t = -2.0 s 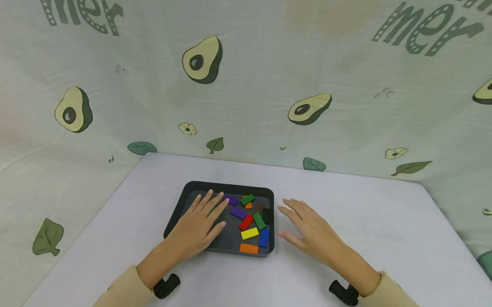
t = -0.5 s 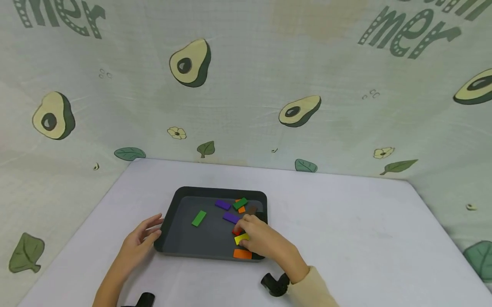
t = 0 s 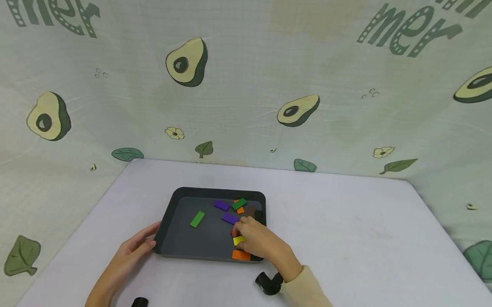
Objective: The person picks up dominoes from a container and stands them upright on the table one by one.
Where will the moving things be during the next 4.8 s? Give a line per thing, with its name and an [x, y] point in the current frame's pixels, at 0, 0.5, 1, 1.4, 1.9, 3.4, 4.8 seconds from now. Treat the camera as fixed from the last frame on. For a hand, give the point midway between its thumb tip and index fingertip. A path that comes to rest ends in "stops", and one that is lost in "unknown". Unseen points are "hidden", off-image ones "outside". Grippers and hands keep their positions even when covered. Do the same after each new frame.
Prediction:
yellow domino: [239, 240] [238, 240] [236, 239] [237, 232] [245, 220] [286, 196] [285, 201]
right hand: [236, 246] [233, 246] [231, 243] [232, 237] [240, 222] [287, 195] [286, 200]

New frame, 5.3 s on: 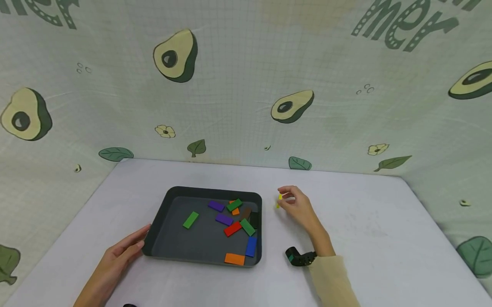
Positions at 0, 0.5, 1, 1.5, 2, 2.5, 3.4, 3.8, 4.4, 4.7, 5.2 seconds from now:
right hand: [280, 198] [273, 195] [251, 211] [242, 221] [240, 226] [241, 229] [241, 230] stops

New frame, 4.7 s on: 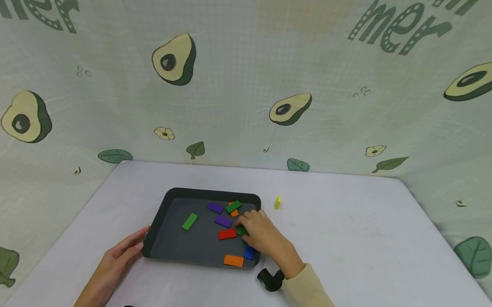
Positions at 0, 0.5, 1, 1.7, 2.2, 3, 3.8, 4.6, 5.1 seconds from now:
dark green domino: [241, 230] [241, 229] [245, 219] [265, 203] [279, 197] [288, 198] [291, 201] stops
right hand: [239, 236] [237, 233] [242, 222] [265, 207] [280, 199] [289, 199] [293, 201] [293, 203] [293, 206]

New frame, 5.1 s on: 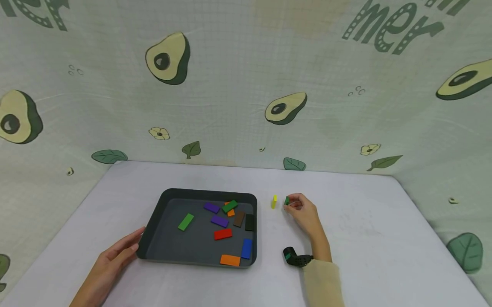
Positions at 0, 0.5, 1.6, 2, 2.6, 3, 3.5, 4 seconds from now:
right hand: [289, 205] [289, 205] [283, 189] [260, 197] [235, 216] [222, 229] [219, 237] [220, 241]

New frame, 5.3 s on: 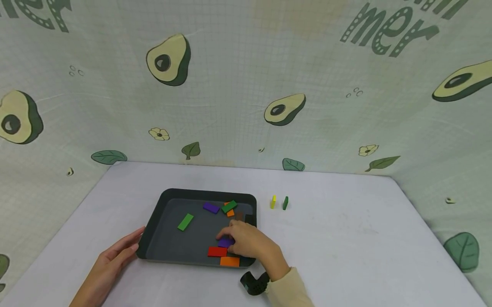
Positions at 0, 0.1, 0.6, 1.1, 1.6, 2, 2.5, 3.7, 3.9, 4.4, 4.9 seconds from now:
purple domino: [225, 243] [225, 242] [226, 235] [231, 222] [257, 200] [279, 193] [288, 190] [297, 195] [298, 197] [299, 199] [298, 201]
right hand: [222, 249] [222, 249] [223, 241] [229, 226] [256, 203] [278, 195] [289, 192] [299, 196] [300, 198] [301, 201] [301, 203]

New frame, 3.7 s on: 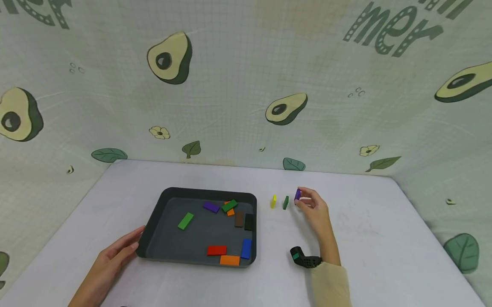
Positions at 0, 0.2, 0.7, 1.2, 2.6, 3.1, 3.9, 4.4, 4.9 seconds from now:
right hand: [299, 196] [300, 197] [301, 201] [301, 202] [301, 205] [301, 202] [289, 195] [250, 226] [232, 248]

